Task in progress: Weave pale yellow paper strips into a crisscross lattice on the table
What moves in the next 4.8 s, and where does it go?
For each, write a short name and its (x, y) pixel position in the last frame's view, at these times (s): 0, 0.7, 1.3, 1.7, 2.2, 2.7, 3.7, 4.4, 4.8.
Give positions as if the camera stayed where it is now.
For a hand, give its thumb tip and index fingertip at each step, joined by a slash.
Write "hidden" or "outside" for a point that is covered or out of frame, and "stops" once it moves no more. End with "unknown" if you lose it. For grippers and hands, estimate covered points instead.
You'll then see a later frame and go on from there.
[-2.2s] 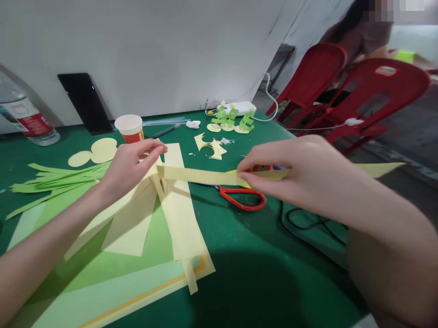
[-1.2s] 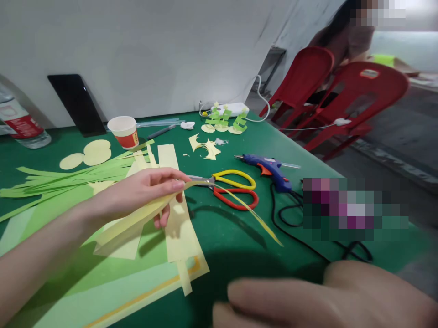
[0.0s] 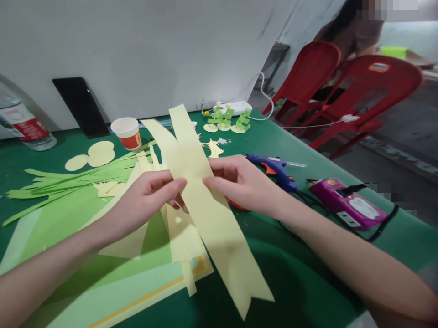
pale yellow paper strip: (205, 196) (215, 206) (207, 188) (203, 170) (205, 175) (217, 171) (219, 189) (216, 172) (204, 172)
pale yellow paper strip: (188, 191) (195, 211) (183, 184) (171, 184) (183, 180) (186, 180) (193, 194) (186, 183) (180, 174)
left hand: (191, 182)/(192, 199) (194, 200)/(190, 228) (181, 170)/(182, 202) (190, 186)/(192, 218) (194, 191)/(193, 221) (197, 197)/(196, 221) (186, 186)/(179, 213) (192, 189)/(189, 217) (205, 206)/(200, 232)
right hand: (202, 180)/(214, 192) (200, 169)/(227, 186) (206, 158)/(228, 182) (203, 160)/(221, 180) (204, 162)/(223, 182) (213, 149)/(224, 170) (217, 142)/(226, 169) (211, 149)/(222, 170) (199, 163)/(212, 179)

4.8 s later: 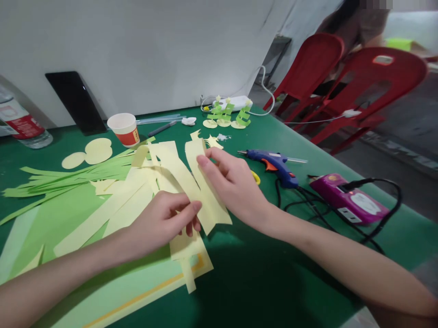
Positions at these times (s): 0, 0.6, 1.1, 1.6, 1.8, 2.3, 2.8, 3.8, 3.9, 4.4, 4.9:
pale yellow paper strip: (202, 169) (205, 160) (215, 158) (214, 161) (217, 163) (239, 138) (201, 189) (208, 193) (204, 198) (196, 195) (198, 199)
pale yellow paper strip: (178, 171) (181, 169) (179, 159) (187, 162) (190, 162) (222, 125) (194, 190) (194, 191) (194, 196) (190, 194) (193, 199)
left hand: (203, 203)/(198, 230) (204, 205)/(205, 226) (175, 182)/(189, 187) (181, 184)/(187, 160) (174, 179)/(187, 163) (159, 161)/(168, 155) (185, 184)/(190, 186) (188, 187)/(191, 193) (191, 189)/(195, 193) (183, 189)/(187, 195) (189, 189)/(193, 191)
right hand: (196, 159)/(211, 176) (202, 150)/(219, 173) (196, 197)/(192, 183) (190, 189)/(187, 168) (189, 192)/(186, 166) (281, 96)/(291, 88) (198, 177)/(194, 181) (209, 187)/(210, 193) (204, 189)/(205, 196) (208, 191)/(208, 199) (208, 194)/(206, 202)

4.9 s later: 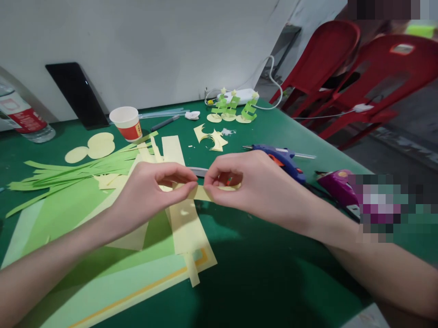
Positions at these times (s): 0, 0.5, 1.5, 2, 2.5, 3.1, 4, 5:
pale yellow paper strip: (203, 193) (207, 180) (201, 163) (213, 216) (220, 255) (224, 250) (200, 243) (233, 241)
pale yellow paper strip: (197, 193) (196, 183) (194, 160) (211, 213) (219, 255) (223, 252) (198, 244) (220, 245)
left hand: (193, 183)/(198, 185) (179, 164)/(179, 170) (147, 134)/(155, 147) (166, 145)/(164, 157) (189, 169)/(177, 186) (191, 173)/(178, 192) (189, 173)/(187, 189) (190, 186)/(196, 194)
right hand: (213, 188)/(211, 197) (220, 177)/(222, 183) (223, 163)/(227, 171) (188, 178)/(188, 168) (181, 192)/(184, 173) (187, 194)/(179, 176) (189, 193)/(184, 195) (199, 177)/(206, 196)

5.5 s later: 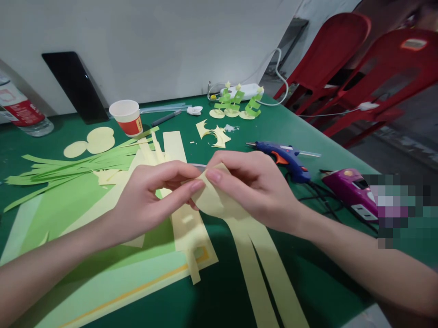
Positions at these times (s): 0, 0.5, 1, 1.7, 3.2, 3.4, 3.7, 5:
pale yellow paper strip: (257, 232) (247, 240) (235, 238) (243, 237) (234, 236) (231, 238) (224, 239) (186, 211)
pale yellow paper strip: (241, 237) (229, 248) (219, 247) (227, 244) (224, 245) (218, 249) (208, 247) (128, 179)
left hand: (201, 189)/(213, 194) (205, 188)/(207, 195) (199, 175)/(199, 183) (214, 200)/(218, 195) (207, 193)/(205, 195) (207, 192)/(201, 195) (197, 178)/(201, 186) (149, 165)/(140, 169)
right hand: (207, 172)/(226, 197) (211, 161)/(226, 187) (218, 146)/(221, 168) (213, 159)/(220, 176) (209, 160)/(215, 171) (202, 162)/(210, 173) (203, 167)/(203, 173) (214, 154)/(214, 156)

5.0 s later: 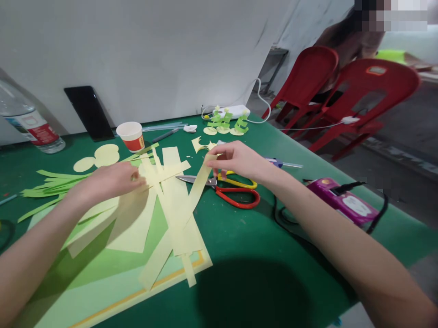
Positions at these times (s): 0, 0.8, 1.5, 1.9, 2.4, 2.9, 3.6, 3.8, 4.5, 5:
pale yellow paper strip: (183, 217) (157, 228) (155, 227) (153, 227) (153, 229) (154, 229) (154, 230) (155, 234) (175, 239) (176, 229)
left hand: (151, 177)/(144, 180) (207, 183)/(209, 175) (197, 184)/(201, 184) (195, 187)/(199, 191) (199, 190)/(200, 193) (199, 186)/(199, 191) (196, 187)/(198, 191) (198, 185)/(201, 188) (200, 184)/(205, 191) (202, 186)/(206, 194)
right hand: (206, 167)/(206, 169) (208, 176)/(198, 172) (208, 184)/(215, 190) (206, 187)/(209, 187) (212, 187)/(211, 193) (210, 186)/(208, 192) (206, 188)/(207, 194) (207, 185)/(209, 192) (211, 180)/(214, 183) (209, 172)/(210, 174)

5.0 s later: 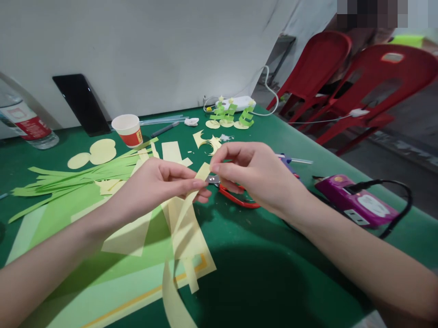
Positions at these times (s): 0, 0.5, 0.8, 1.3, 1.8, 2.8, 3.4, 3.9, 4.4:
pale yellow paper strip: (177, 237) (165, 234) (152, 242) (161, 232) (154, 255) (166, 260) (168, 257) (176, 268) (171, 270)
left hand: (206, 187)/(210, 196) (207, 175)/(212, 186) (209, 176)/(211, 196) (210, 201)/(209, 223) (211, 212)/(203, 238) (213, 231)/(208, 245) (217, 234)/(213, 247) (216, 225)/(220, 240) (215, 229)/(221, 230)
right hand: (213, 170)/(215, 173) (220, 162)/(222, 168) (221, 158)/(225, 164) (219, 195)/(210, 201) (217, 211)/(216, 219) (220, 216)/(218, 216) (233, 223)/(230, 227) (211, 215)/(217, 221) (209, 217)/(217, 227)

